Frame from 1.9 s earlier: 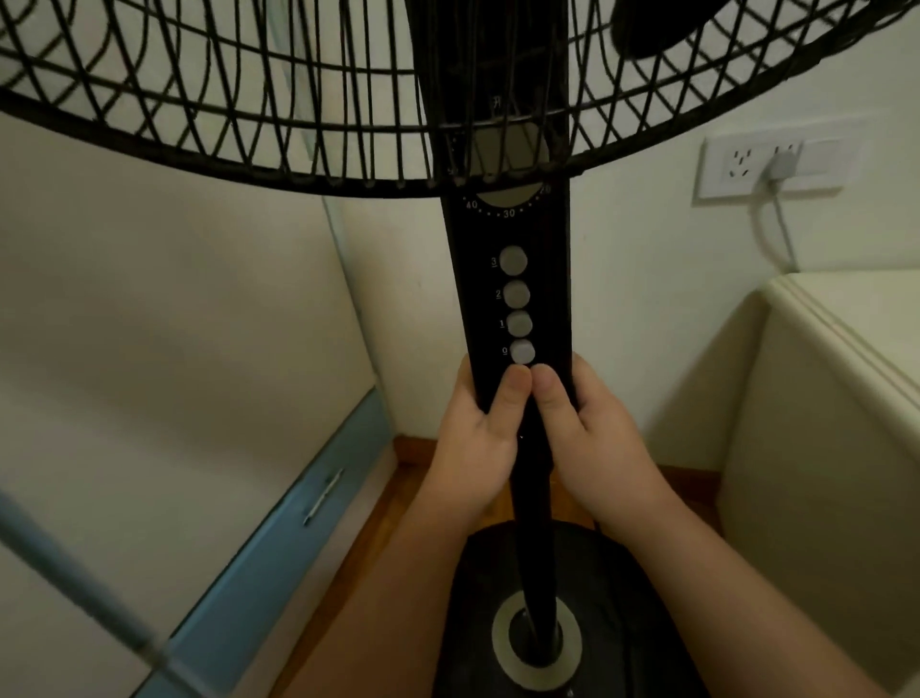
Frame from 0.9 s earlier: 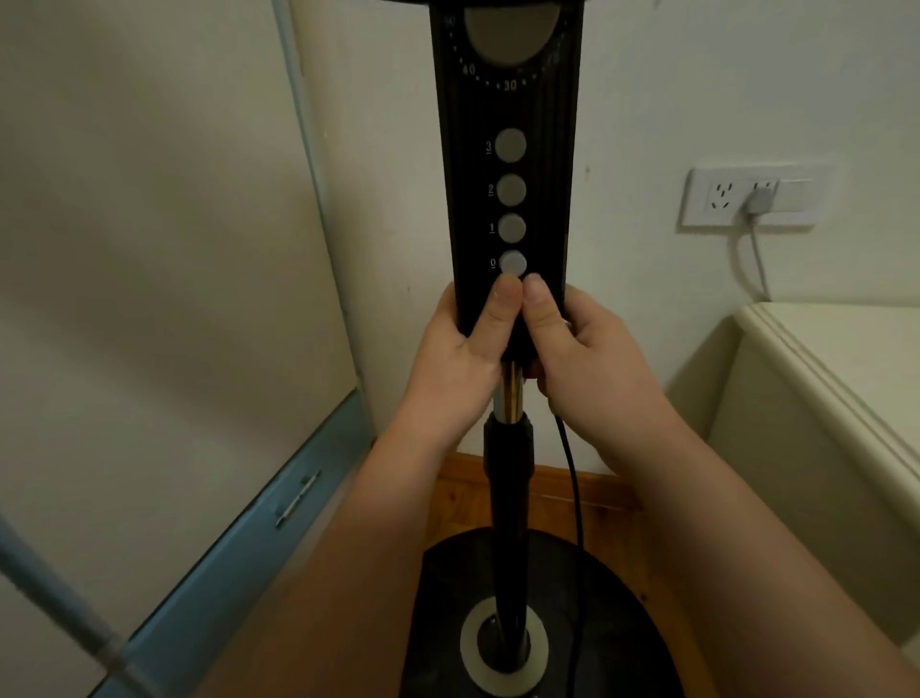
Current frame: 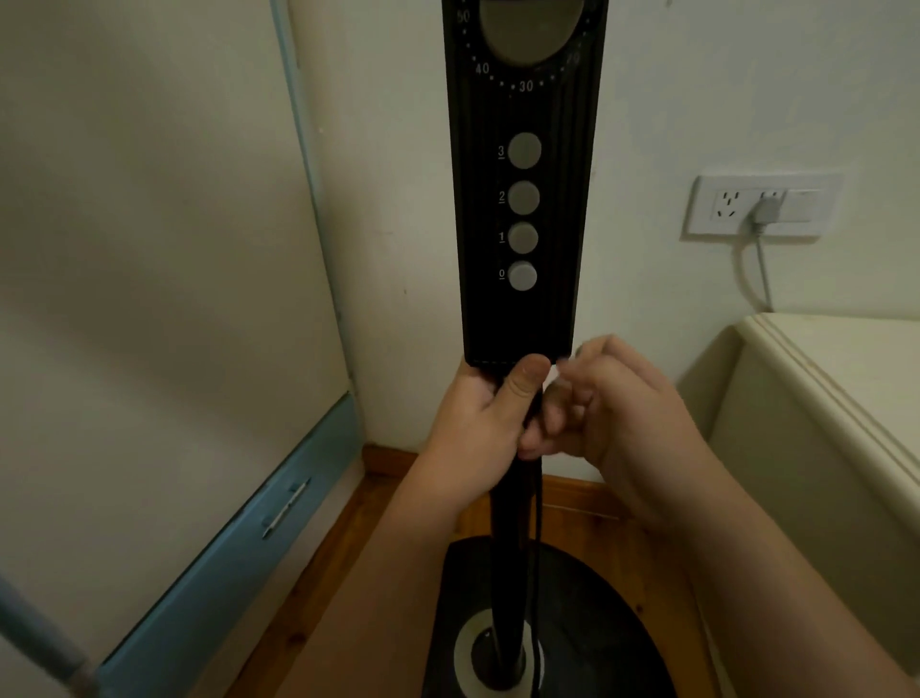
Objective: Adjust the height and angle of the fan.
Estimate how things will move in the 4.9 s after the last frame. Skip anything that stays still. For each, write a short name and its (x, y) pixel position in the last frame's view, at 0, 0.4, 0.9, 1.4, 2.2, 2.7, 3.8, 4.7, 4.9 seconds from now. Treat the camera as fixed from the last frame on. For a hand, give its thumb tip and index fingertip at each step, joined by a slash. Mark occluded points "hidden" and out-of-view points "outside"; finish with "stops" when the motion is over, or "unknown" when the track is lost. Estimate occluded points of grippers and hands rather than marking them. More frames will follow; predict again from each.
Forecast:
black pedestal fan: (522, 237) (522, 239) (519, 238) (522, 199) stops
left hand: (547, 346)/(558, 388) (544, 346)/(537, 378) (552, 351)/(540, 393) (558, 307)/(540, 351) (552, 313)/(541, 362) stops
right hand: (553, 366)/(561, 376) (536, 460)/(537, 459) (472, 469)/(476, 442) (470, 462)/(481, 448) (504, 490)/(504, 435) (517, 483)/(501, 423) (505, 475)/(490, 427) (492, 478)/(487, 421) (503, 479)/(491, 425)

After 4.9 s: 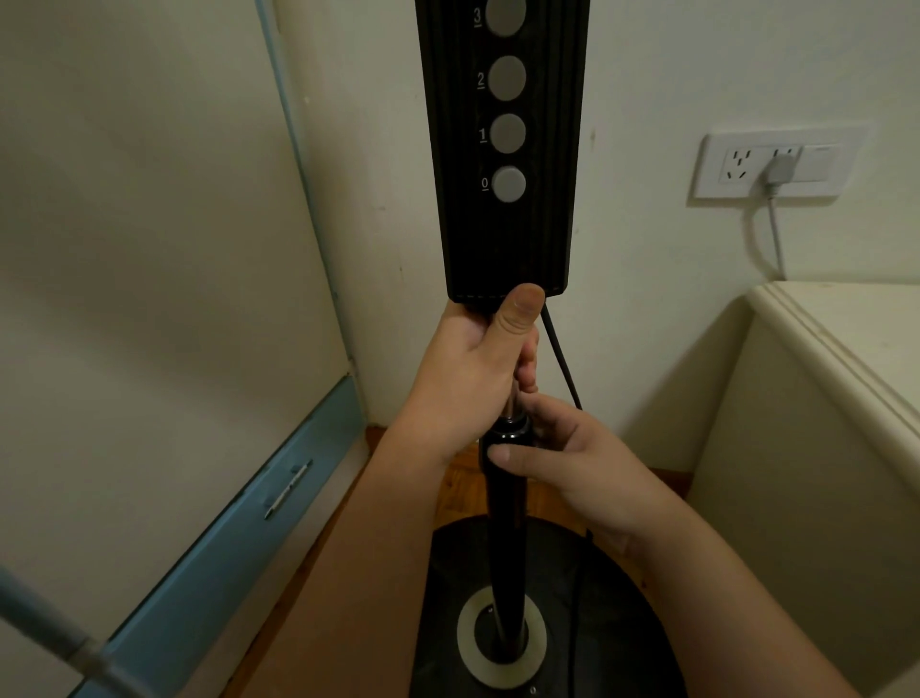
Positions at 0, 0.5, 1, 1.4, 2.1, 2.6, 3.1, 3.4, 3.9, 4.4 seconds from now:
left hand: (538, 281)/(530, 340) (539, 279)/(530, 343) (538, 284)/(530, 340) (543, 275)/(530, 341) (540, 284)/(528, 345) (542, 290)/(533, 330) (542, 290)/(532, 326) (543, 289)/(537, 326) (561, 228)/(477, 121) (577, 210)/(496, 132)
right hand: (495, 457)/(483, 403) (493, 453)/(482, 406) (493, 455)/(480, 408) (487, 458)/(481, 402) (473, 463)/(484, 394) (455, 436)/(483, 426) (457, 436)/(469, 414) (453, 422)/(474, 398) (448, 432)/(467, 418) (462, 428)/(486, 427)

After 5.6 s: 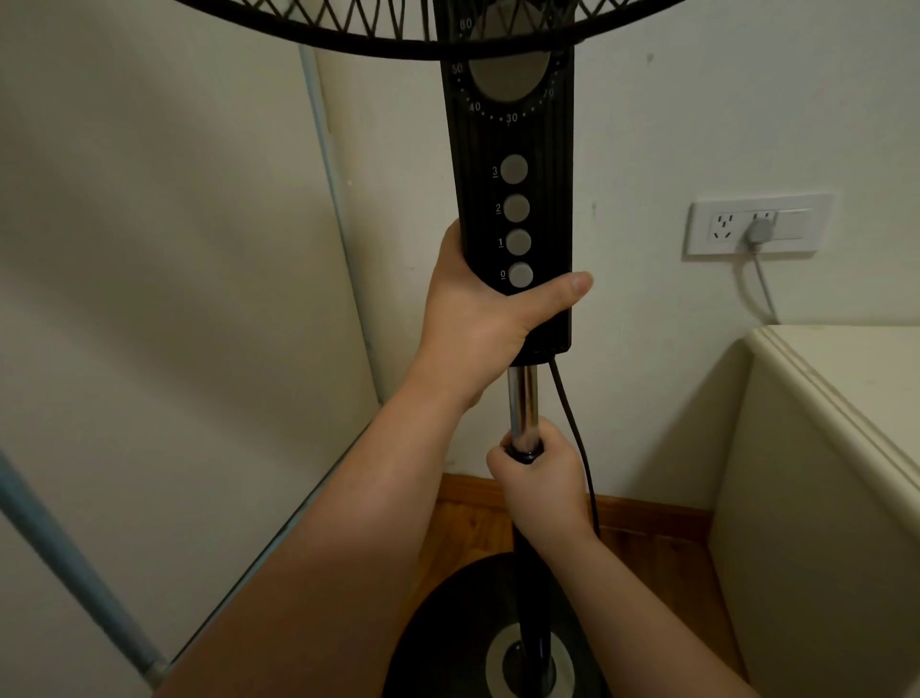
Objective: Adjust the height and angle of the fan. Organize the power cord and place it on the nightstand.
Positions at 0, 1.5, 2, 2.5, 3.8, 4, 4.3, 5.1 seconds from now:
black pedestal fan: (519, 248) (464, 345) (402, 195) stops
black power cord: (582, 449) (626, 353) (698, 233) hidden hidden hidden hidden hidden
left hand: (579, 283)/(513, 222) (548, 413)/(537, 418) unknown
right hand: (492, 455)/(513, 461) (586, 404)/(591, 424) (648, 328)/(643, 348) outside unknown

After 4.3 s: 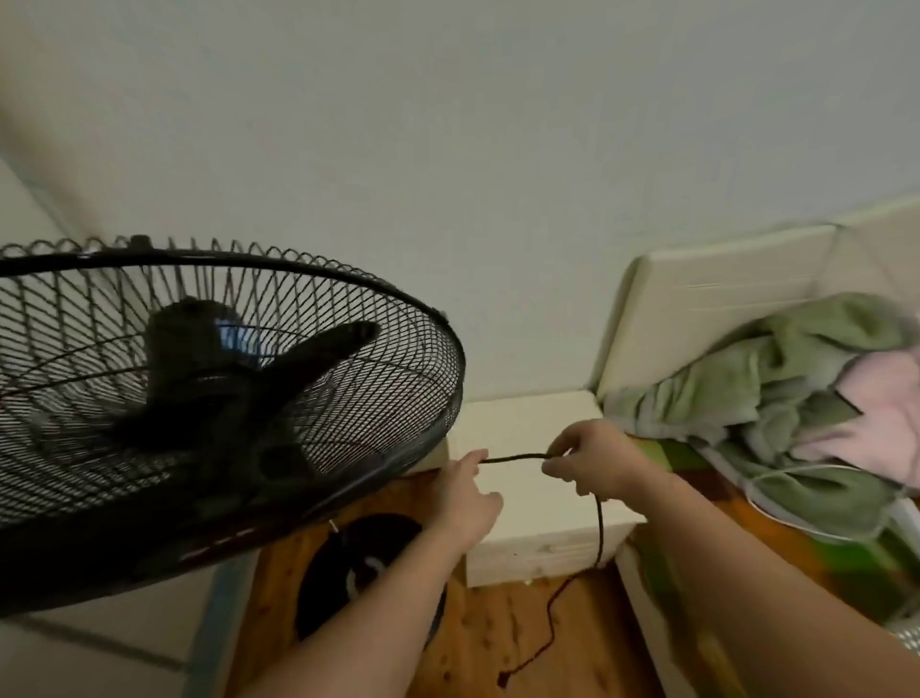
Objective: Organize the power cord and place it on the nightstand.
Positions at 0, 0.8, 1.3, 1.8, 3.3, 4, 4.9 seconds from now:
black power cord: (543, 456) (568, 320) (515, 310) (485, 308) (524, 455) (525, 443) (535, 451)
left hand: (496, 498)/(485, 455) (515, 366)/(521, 374) (554, 360)/(536, 357) (500, 325)/(510, 337) (522, 445)/(524, 446) (521, 445)/(511, 449) (532, 451)/(529, 451)
right hand: (545, 465)/(551, 461) (574, 327)/(583, 328) (526, 276)/(522, 270) (538, 282)/(533, 290) (571, 450)/(565, 447) (563, 459)/(556, 456) (565, 458)/(564, 454)

